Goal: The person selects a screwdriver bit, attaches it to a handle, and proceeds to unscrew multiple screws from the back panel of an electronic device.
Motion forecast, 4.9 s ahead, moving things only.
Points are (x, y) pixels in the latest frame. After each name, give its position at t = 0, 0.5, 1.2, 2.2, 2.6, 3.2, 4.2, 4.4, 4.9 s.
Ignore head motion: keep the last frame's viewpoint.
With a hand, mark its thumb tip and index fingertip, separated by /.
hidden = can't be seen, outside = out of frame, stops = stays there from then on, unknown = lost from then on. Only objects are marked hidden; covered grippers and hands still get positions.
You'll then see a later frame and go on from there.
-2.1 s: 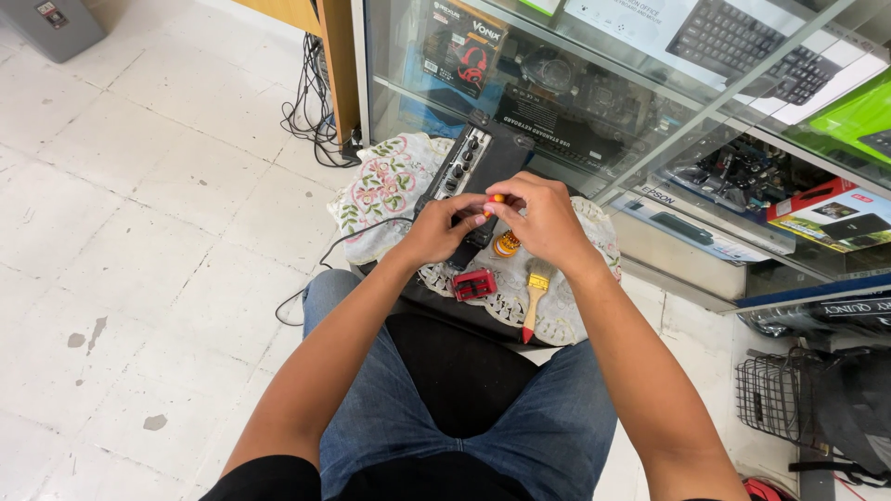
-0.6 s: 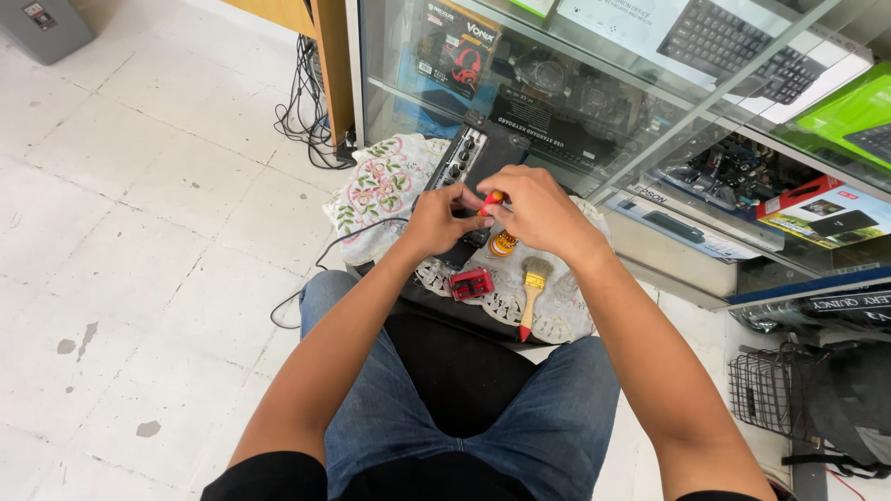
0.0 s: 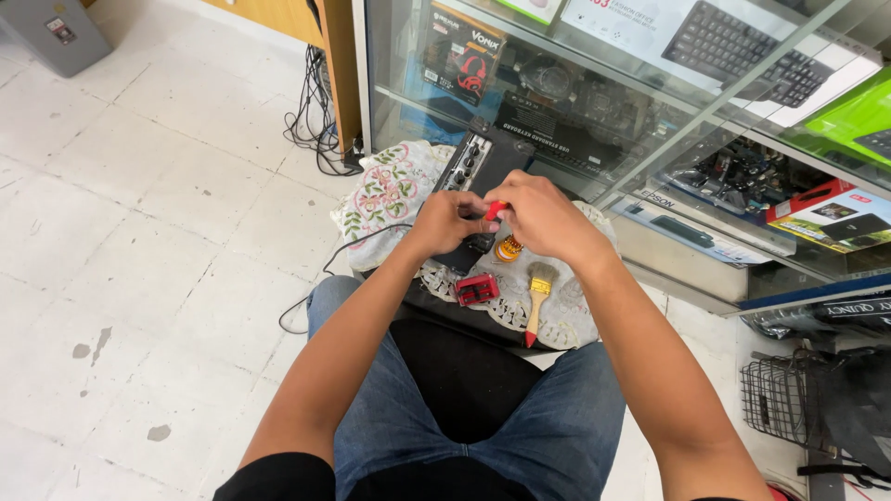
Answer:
red and yellow screwdriver: (494, 210) (490, 212) hidden (492, 216) (494, 217) (597, 264) (545, 326) (546, 328) (600, 282)
left hand: (499, 228)/(491, 210) (503, 225)/(499, 208) (495, 224)/(488, 209) (489, 239)/(486, 214) (478, 231)/(486, 212) (485, 221)/(489, 206) (549, 291)/(546, 277) (542, 284)/(544, 269) (429, 226)/(426, 216)
right hand: (501, 213)/(489, 206) (502, 213)/(495, 212) (487, 220)/(486, 207) (505, 215)/(500, 214) (501, 220)/(502, 218) (595, 265)/(596, 252) (557, 286)/(543, 299) (558, 285)/(544, 299) (578, 266)/(589, 283)

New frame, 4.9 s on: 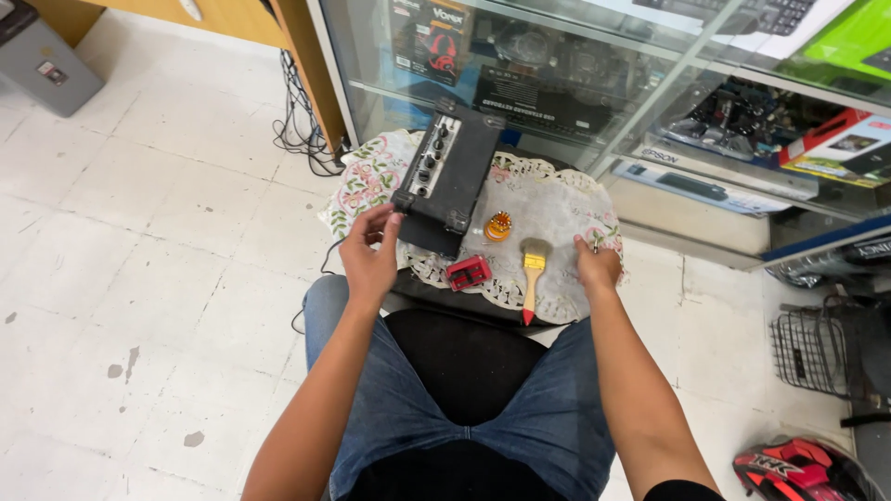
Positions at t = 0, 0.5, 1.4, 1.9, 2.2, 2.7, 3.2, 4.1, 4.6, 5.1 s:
red and yellow screwdriver: (596, 250) (543, 222) (447, 190) (475, 185) (468, 199) (437, 190) (438, 189) (472, 164) (496, 216) (499, 243)
left hand: (394, 217)/(390, 206) (417, 217)/(395, 190) (421, 222)/(401, 186) (426, 219)/(406, 187) (424, 220)/(403, 187) (422, 221)/(400, 189) (421, 221)/(400, 188) (411, 220)/(401, 188) (409, 222)/(399, 195) (402, 217)/(390, 187)
right hand: (570, 237)/(585, 253) (543, 218)/(544, 196) (428, 196)/(424, 184) (451, 193)/(447, 184) (443, 205)/(440, 197) (427, 199)/(428, 195) (428, 197)/(427, 194) (451, 169)/(449, 162) (495, 210)/(495, 198) (499, 234)/(500, 219)

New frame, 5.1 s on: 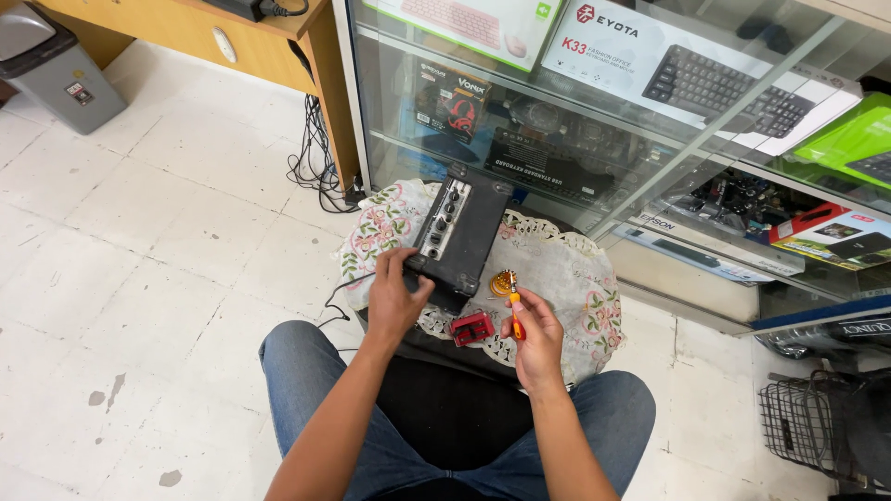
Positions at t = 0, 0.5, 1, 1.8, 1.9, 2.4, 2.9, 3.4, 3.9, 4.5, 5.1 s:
red and yellow screwdriver: (517, 313) (503, 295) (477, 273) (452, 228) (451, 229) (443, 239) (447, 237) (448, 239) (441, 242) (432, 244) (434, 237)
left hand: (424, 280)/(415, 252) (428, 289)/(416, 257) (439, 281)/(414, 248) (429, 258)/(426, 232) (427, 259)/(426, 234) (424, 259)/(426, 236) (419, 260)/(422, 237) (421, 263)/(424, 239) (425, 265)/(420, 230) (433, 261)/(435, 245) (434, 258)/(435, 245)
right hand: (517, 305)/(518, 289) (511, 294)/(511, 288) (457, 265)/(469, 264) (434, 230)/(445, 228) (432, 231)/(444, 230) (424, 247)/(447, 241) (424, 245)/(447, 238) (424, 246)/(449, 239) (418, 247)/(445, 230) (435, 243)/(436, 226) (430, 240)/(436, 224)

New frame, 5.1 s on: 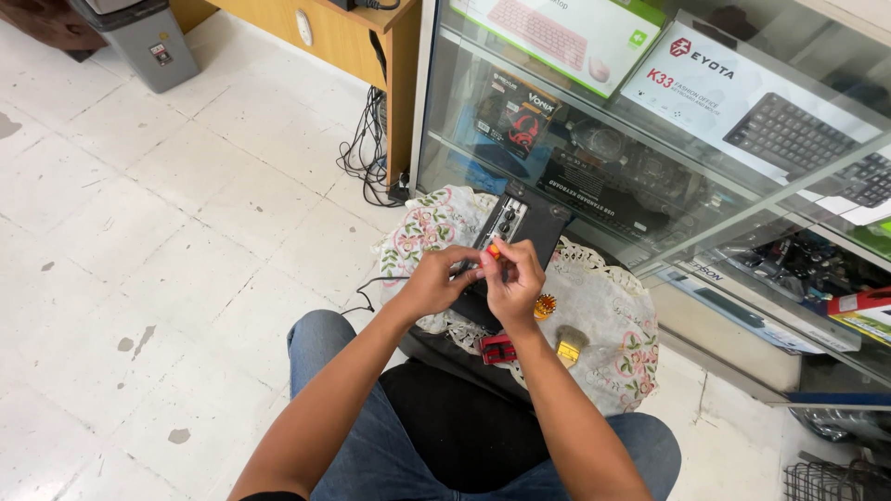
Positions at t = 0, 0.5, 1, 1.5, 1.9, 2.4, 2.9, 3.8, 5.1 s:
red and yellow screwdriver: (491, 252) (487, 256) (485, 257) (486, 260) (484, 265) (489, 265) (488, 258) (534, 262) (540, 332)
small silver screw: hidden hidden hidden hidden hidden hidden hidden (491, 276) (519, 292)
left hand: (485, 272)/(488, 259) (487, 276)/(477, 263) (486, 278)/(477, 262) (488, 279)/(477, 267) (486, 277)/(476, 266) (491, 278)/(485, 262) (498, 280)/(491, 253) (492, 283)/(496, 267) (475, 285)/(479, 276)
right hand: (487, 254)/(496, 239) (488, 260)/(490, 238) (479, 256)/(485, 244) (484, 256)/(482, 245) (478, 265)/(481, 250) (496, 264)/(490, 248) (480, 254)/(483, 239) (535, 262)/(546, 243) (528, 343)/(539, 341)

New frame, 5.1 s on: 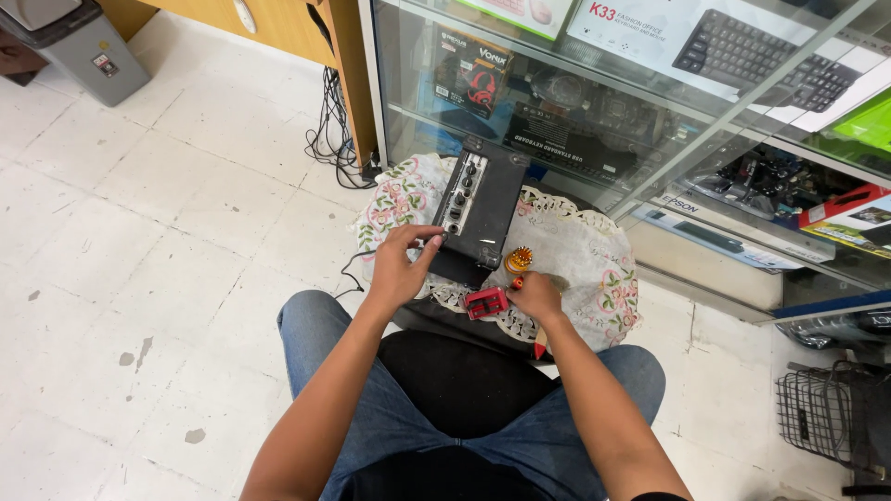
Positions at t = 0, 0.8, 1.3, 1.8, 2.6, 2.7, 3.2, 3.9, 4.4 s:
red and yellow screwdriver: (518, 283) (554, 292) (588, 289) (567, 274) (541, 271) (539, 272) (536, 276) (541, 274) (542, 272)
small silver screw: hidden (522, 282) hidden hidden (496, 212) stops
left hand: (438, 239)/(441, 230) (520, 290)/(520, 272) (517, 269)/(515, 255) (494, 213)/(493, 211) (429, 221)/(426, 215) stops
right hand: (507, 294)/(518, 291) (514, 283)/(523, 279) (558, 269)/(561, 269) (552, 268)/(553, 261) (527, 267)/(529, 256) (526, 269)/(527, 259) (520, 272)/(532, 254) (532, 269)/(534, 258) (530, 265)/(530, 257)

